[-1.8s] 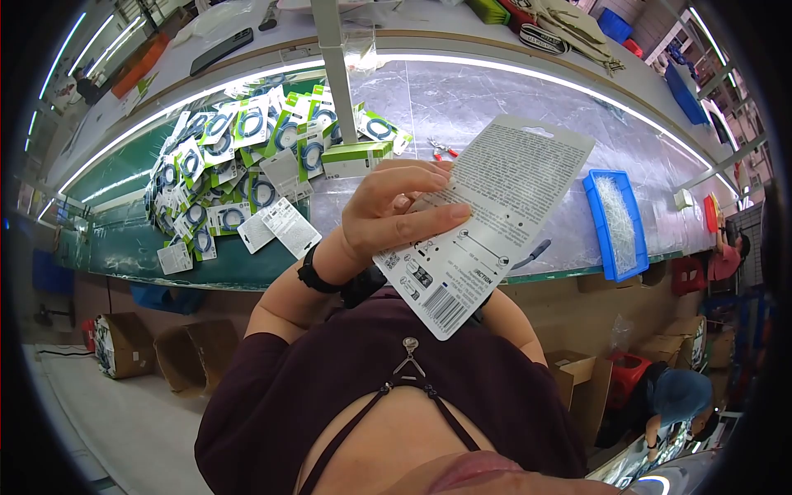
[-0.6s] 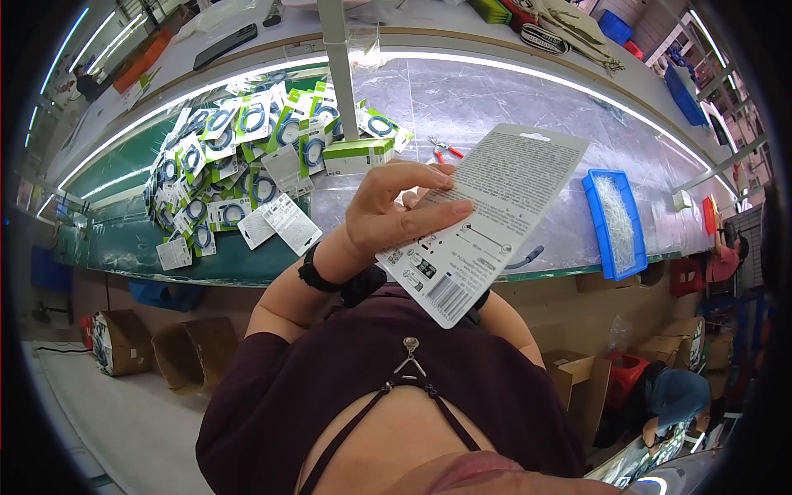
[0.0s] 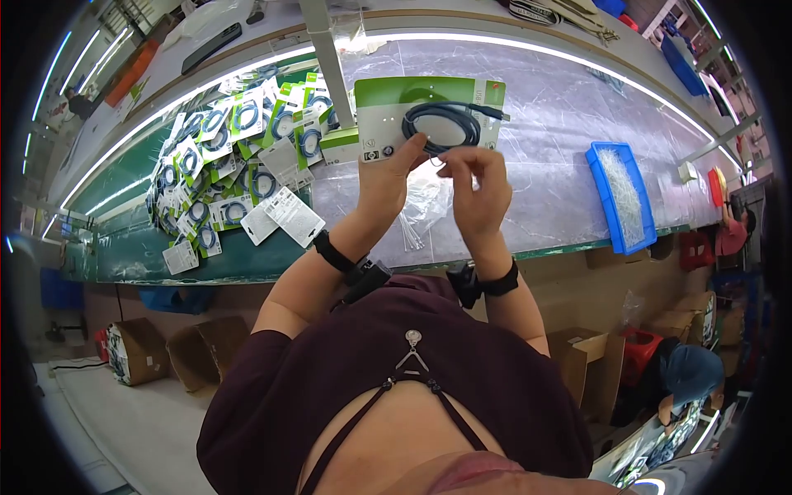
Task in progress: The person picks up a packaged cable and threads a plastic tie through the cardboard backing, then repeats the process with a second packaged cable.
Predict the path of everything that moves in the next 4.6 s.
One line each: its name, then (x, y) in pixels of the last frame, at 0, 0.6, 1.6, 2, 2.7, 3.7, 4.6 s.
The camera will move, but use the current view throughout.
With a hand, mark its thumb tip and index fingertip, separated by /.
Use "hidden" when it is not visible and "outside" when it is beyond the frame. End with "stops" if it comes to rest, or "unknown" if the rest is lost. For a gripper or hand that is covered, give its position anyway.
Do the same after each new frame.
green and white card with coiled blue cable: (429, 119) (417, 127) (416, 136) (428, 140) (437, 148) (419, 145) (411, 147)
clear plastic tie: (436, 157) (428, 162) (419, 162) (422, 170) (425, 181) (385, 170) hidden
left hand: (421, 139)/(416, 127) (409, 149)/(402, 134) (408, 157)/(398, 137) (418, 168)/(407, 145) (417, 165)/(414, 143) (379, 146)/(389, 128) (389, 160)/(393, 149)
right hand: (456, 159)/(457, 159) (441, 160)/(441, 153) (436, 164)/(436, 157) (434, 157)/(433, 151) (435, 175)/(440, 151) (455, 174)/(454, 157) (434, 173)/(426, 162)

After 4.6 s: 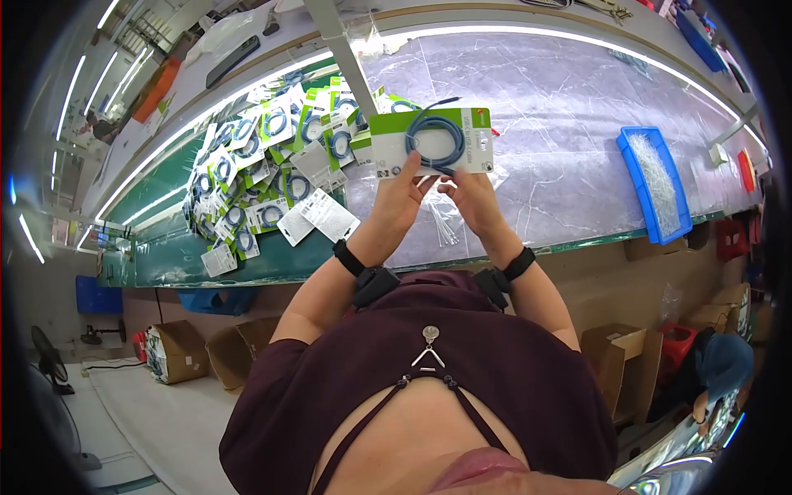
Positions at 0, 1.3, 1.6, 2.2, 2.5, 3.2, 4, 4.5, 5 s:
green and white card with coiled blue cable: (433, 141) (469, 175) (466, 202) (459, 250) (456, 250) (481, 234) (462, 231) (446, 257) (443, 254)
left hand: (412, 155)/(416, 144) (450, 156)/(463, 158) (472, 224)/(465, 211) (461, 267)/(453, 257) (454, 273)/(450, 262) (437, 239)/(444, 220) (456, 229)/(464, 243) (431, 279)/(423, 293) (424, 276)/(417, 291)
right hand: (458, 165)/(449, 155) (497, 155)/(480, 155) (484, 179)/(470, 187) (469, 235)/(460, 242) (458, 244)/(455, 246) (493, 225)/(482, 218) (474, 254)/(473, 236) (456, 291)/(441, 275) (456, 294)/(438, 278)

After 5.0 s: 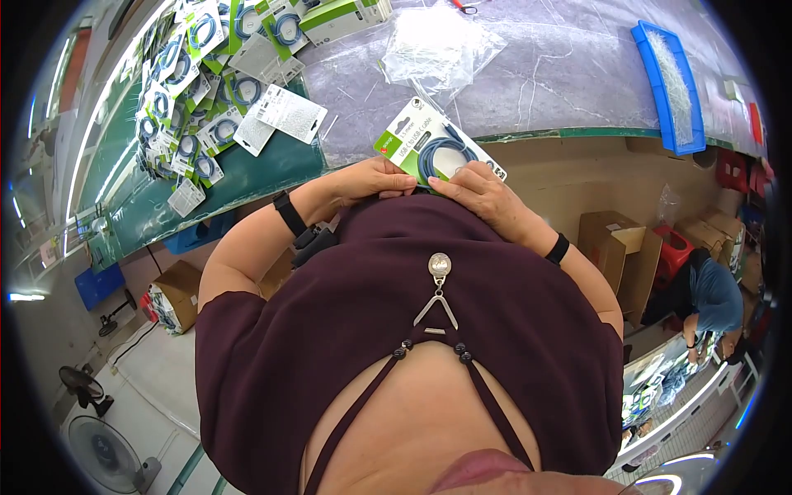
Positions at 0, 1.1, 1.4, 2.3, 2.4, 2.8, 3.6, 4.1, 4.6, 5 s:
green and white card with coiled blue cable: (438, 148) (463, 100) (461, 87) (458, 68) (453, 66) (456, 61) (340, 55) (334, 86) (378, 45) (383, 21)
left hand: (415, 177)/(409, 196) (418, 94)/(452, 100) (450, 122)/(459, 97) (452, 87)/(453, 63) (450, 82)/(446, 59) (449, 82)/(451, 63) (328, 72)/(328, 64) (319, 101)/(323, 96) (352, 59)/(361, 60) (348, 39)/(359, 38)
right hand: (460, 201)/(434, 183) (489, 130)/(479, 110) (493, 122)/(482, 98) (485, 100)/(507, 43) (481, 98)/(499, 41) (484, 94)/(477, 74) (464, 64)/(464, 56) (427, 98)/(432, 97) (444, 89)/(446, 90) (438, 95)/(437, 91)

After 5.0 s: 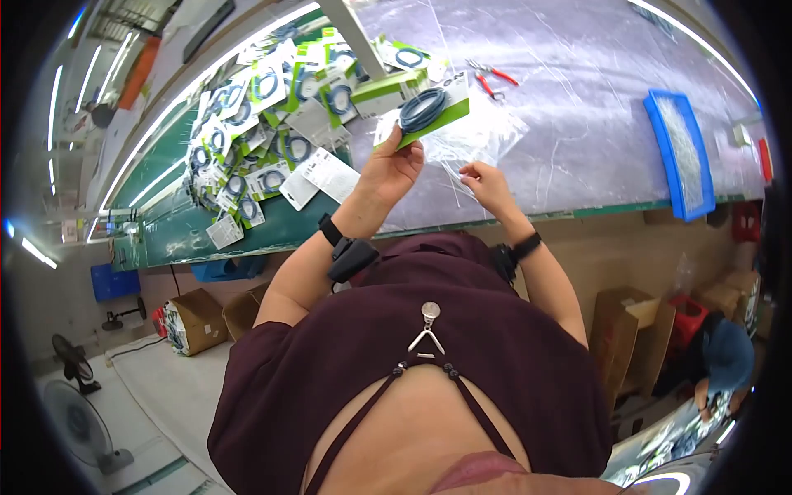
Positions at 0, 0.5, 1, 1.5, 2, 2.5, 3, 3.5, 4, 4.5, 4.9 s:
green and white card with coiled blue cable: (422, 113) (395, 66) (393, 65) (397, 60) (420, 74) (440, 83) (428, 82) (418, 88) (465, 141) (474, 144) (482, 159)
clear plastic tie: (459, 176) (413, 137) (410, 122) (410, 122) (412, 137) (429, 57) (431, 51) (451, 69) (480, 98) (473, 74) (455, 67)
left hand: (393, 126)/(402, 125) (365, 113)/(390, 114) (363, 112)/(390, 109) (365, 108)/(392, 107) (373, 113)/(401, 107) (401, 110)/(412, 96) (413, 117)/(410, 89) (400, 125)/(382, 100) (438, 171)/(420, 137) (445, 175)/(421, 137) (426, 186)/(408, 150)
right hand: (464, 179)/(463, 175) (452, 144)/(451, 137) (444, 134)/(440, 127) (448, 129)/(445, 123) (437, 133)/(434, 124) (472, 122)/(481, 102) (463, 138)/(458, 134) (449, 140)/(447, 137) (485, 138)/(484, 119) (500, 141)/(487, 112) (431, 168)/(417, 145)

